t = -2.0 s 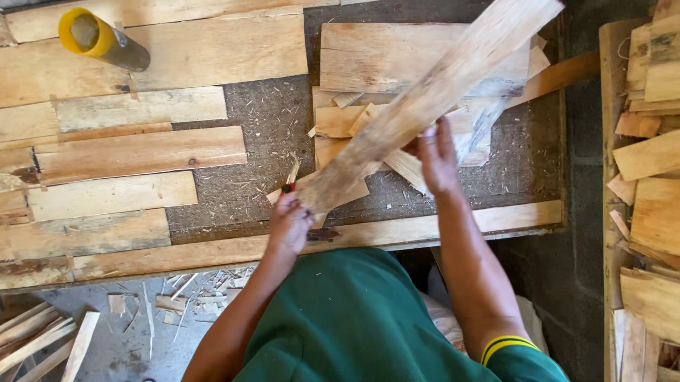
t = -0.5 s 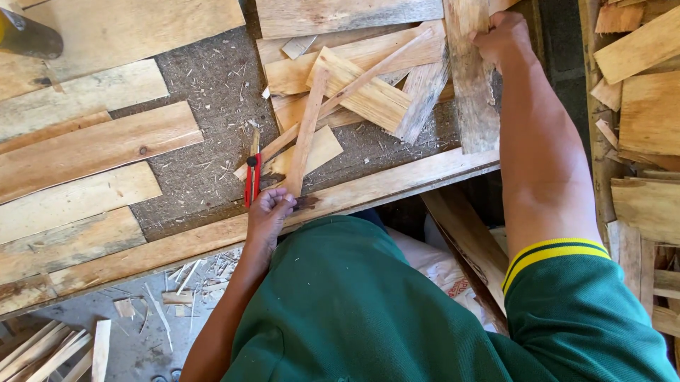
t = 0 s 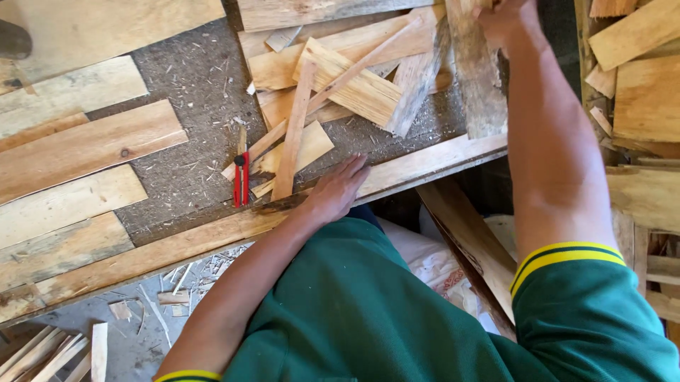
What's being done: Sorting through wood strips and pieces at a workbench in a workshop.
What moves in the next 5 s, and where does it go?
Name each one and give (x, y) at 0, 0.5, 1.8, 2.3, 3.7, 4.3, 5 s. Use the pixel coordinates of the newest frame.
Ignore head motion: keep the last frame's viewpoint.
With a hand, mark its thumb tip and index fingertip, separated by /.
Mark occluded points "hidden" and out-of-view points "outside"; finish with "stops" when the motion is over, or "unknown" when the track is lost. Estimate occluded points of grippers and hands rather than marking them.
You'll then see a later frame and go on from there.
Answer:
long weathered wood strip with ragged edge: (476, 53) (509, 60) (471, 35) (480, 41) (195, 178) (181, 220) (156, 198)
wide veneer board with gray edge: (335, 8) (335, 8) (335, 8) (335, 8) (335, 8) (335, 8) outside
left hand: (350, 193)/(366, 168) (349, 187)/(376, 166) (358, 192)/(376, 171) (352, 197)/(379, 173) (193, 180)/(196, 168) (162, 225)/(166, 221) (161, 204)/(157, 203)
right hand: (467, 14)/(479, 20) (500, 7)/(508, 13) (472, 14)/(481, 17) (481, 10)/(473, 13) (306, 143)/(293, 64) (306, 105)/(291, 34) (349, 11)/outside

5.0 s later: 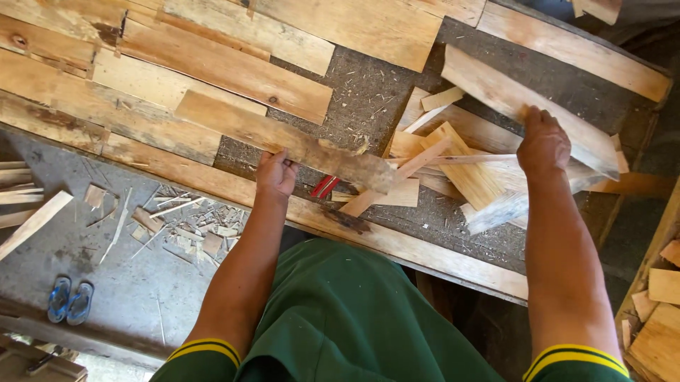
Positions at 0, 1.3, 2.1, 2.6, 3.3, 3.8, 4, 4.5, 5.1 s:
long weathered wood strip with ragged edge: (285, 140) (393, 92) stops
wide veneer board with gray edge: (528, 109) (346, 141) (339, 130) (306, 133) (352, 142) (339, 179) (339, 181) (339, 186) (339, 189)
long orange-tan veneer strip: (483, 133) (483, 133) (666, 138) outside (383, 50) (345, 158) (347, 161) (347, 165) (347, 169)
wide pale veneer sheet: (414, 117) (414, 117) (414, 117) (414, 117) (414, 117) (414, 117) (414, 117) (414, 117) (489, 141)
left hand: (284, 147)/(281, 144) (300, 147)/(304, 141) (295, 142)/(306, 131) (247, 143)/(272, 118) (291, 143)/(315, 127) (310, 155)/(320, 147) (307, 157)/(317, 150) stops
right hand: (531, 141)/(529, 115) (561, 169)/(565, 168) (581, 176)/(575, 166) (608, 163)/(603, 162) (526, 111)/(498, 111) (443, 129)/(431, 121) (519, 139)/(523, 117) (509, 156)/(523, 123) (504, 164)/(514, 145)

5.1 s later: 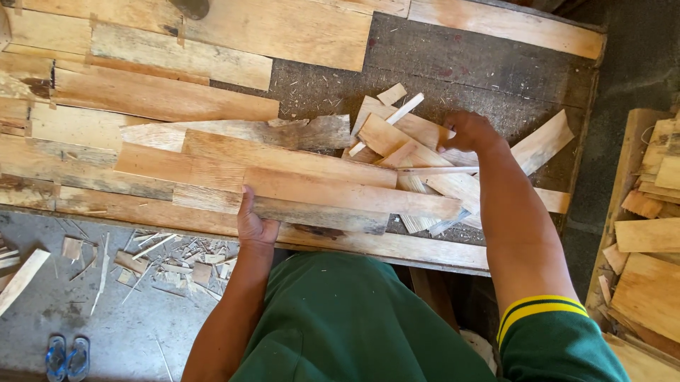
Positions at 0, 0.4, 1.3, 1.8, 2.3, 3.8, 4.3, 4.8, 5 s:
wide veneer board with gray edge: (285, 207) (279, 208) (268, 194) (249, 201) (195, 174) (109, 170) (81, 133) (105, 136) (103, 131)
long orange-tan veneer strip: (287, 186) (286, 187) (268, 170) (232, 164) (153, 126) hidden hidden hidden hidden
wide pale veneer sheet: (423, 132) (422, 122) (332, 88) (176, 100) (153, 86) (139, 118) (122, 91) (125, 75) (128, 70)
left hand: (245, 186)/(255, 175) (238, 188)/(250, 174) (232, 174)/(251, 156) (208, 178)/(229, 155) (182, 159)/(194, 164) (10, 246)/(27, 196) outside/(5, 114) (26, 152)/(50, 114) (24, 143)/(56, 109)
right hand: (441, 150)/(447, 130) (462, 128)/(465, 121) (461, 76)/(466, 56) (314, 121)/(310, 104) (257, 211)/(246, 110) unknown

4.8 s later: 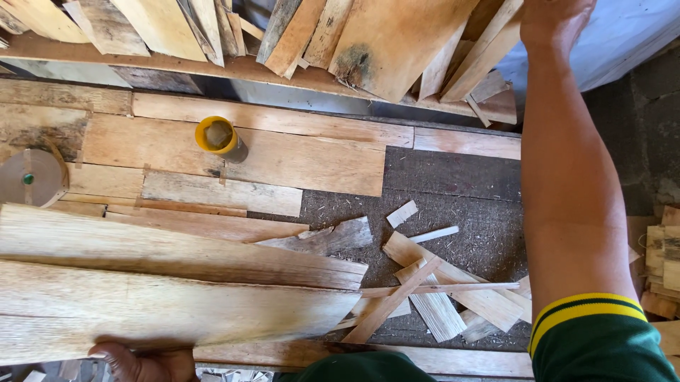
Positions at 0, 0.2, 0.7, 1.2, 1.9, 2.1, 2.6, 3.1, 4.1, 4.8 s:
wide veneer board with gray edge: (159, 313) (161, 311) (165, 307) (168, 306) (175, 301) (179, 302) (242, 246) (266, 130) (242, 25) (254, 30)
wide pale veneer sheet: (183, 253) (188, 250) (195, 248) (201, 246) (212, 245) (215, 246) (282, 185) hidden hidden hidden
left hand: (98, 358)/(104, 295) (103, 352)/(112, 291) (111, 349)/(117, 289) (111, 345)/(122, 289) (121, 339)/(131, 286) (124, 343)/(134, 286) (206, 261)/(211, 261) (151, 294)/(127, 274) (172, 366)/(177, 359) (158, 354)/(174, 343)
right hand: outside outside outside outside (505, 11)/outside (501, 14)/outside (312, 291)/(302, 209) (320, 188)/(333, 139) outside outside

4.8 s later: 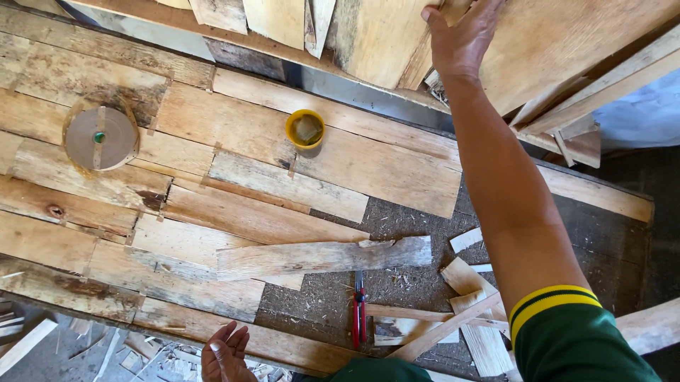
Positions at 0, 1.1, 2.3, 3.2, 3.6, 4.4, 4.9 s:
long thin wood stick: (430, 316) (430, 316) (454, 318) (455, 264) (448, 267) (461, 267) (461, 267)
narrow orange wood slat: (444, 329) (444, 329) (469, 306) (416, 284) (421, 285) (424, 280) (426, 277)
tan veneer strip: (470, 282) (470, 282) (530, 343) (555, 345) (554, 337) (469, 290) (332, 311)
left hand: (213, 342)/(224, 332) (367, 320)/(358, 313) (478, 359)/(478, 349) (452, 319)/(453, 312) (453, 326)/(439, 302) (452, 355)/(460, 350) (357, 338)/(348, 330)
right hand: (425, 10)/outside (535, 366)/(553, 359) outside/(587, 367) outside outside outside/(514, 357) outside/(402, 349)

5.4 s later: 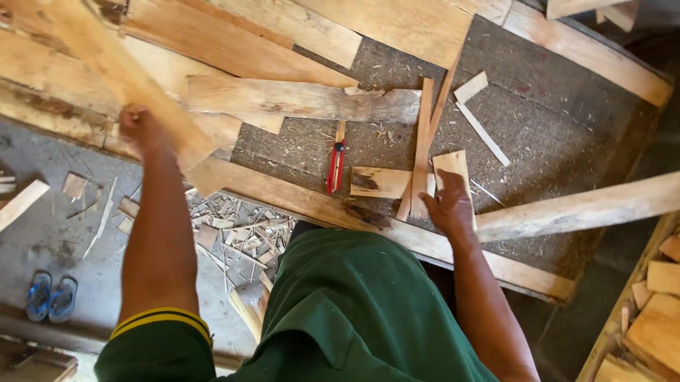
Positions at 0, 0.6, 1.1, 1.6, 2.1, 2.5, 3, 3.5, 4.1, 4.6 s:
long thin wood stick: (439, 108) (439, 108) (439, 108) (439, 108) (474, 109) (492, 122) (460, 103) (294, 25) (100, 121) (31, 75)
narrow orange wood slat: (423, 146) (423, 146) (423, 146) (423, 146) (425, 149) (437, 148) (426, 115) (275, 68) (107, 142) hidden
long pale strip with gray stains: (579, 209) (600, 224) (632, 194) (476, 154) (482, 155) (520, 169) (498, 147) (358, 80) (176, 93) (128, 71)
short ribbed wood piece: (454, 189) (493, 204) (493, 204) (493, 204) (491, 202) (533, 208) (528, 190) (385, 122) (200, 143) (97, 90)
short wood piece with dark knot: (385, 183) (385, 183) (385, 183) (385, 183) (403, 198) (412, 196) (446, 236) hidden hidden hidden
tan veneer strip: (117, 74) (179, 98) (179, 98) (179, 98) (179, 98) (179, 98) (179, 98) (179, 98) hidden hidden
thin white wood sliver: (487, 192) (487, 192) (487, 192) (487, 192) (487, 192) (487, 192) (487, 192) (487, 192) (484, 184) (497, 207)
left hand: (140, 106)/(143, 106) (283, 106)/(274, 99) (444, 191)/(434, 178) (452, 199)/(448, 173) (452, 208)/(444, 176) (463, 202)/(452, 188) (484, 173)/(481, 171) (410, 145)/(384, 125) (235, 142)/(214, 133) (139, 95)/(115, 86)
right hand: (418, 197)/(436, 170) (533, 221)/(590, 257) (577, 249)/(607, 247) (481, 222)/(512, 213) (478, 223)/(506, 216) (511, 227)/(537, 224) (504, 215)/(536, 192) (505, 193)/(505, 182) (485, 192)/(494, 185) (480, 189)/(479, 182)

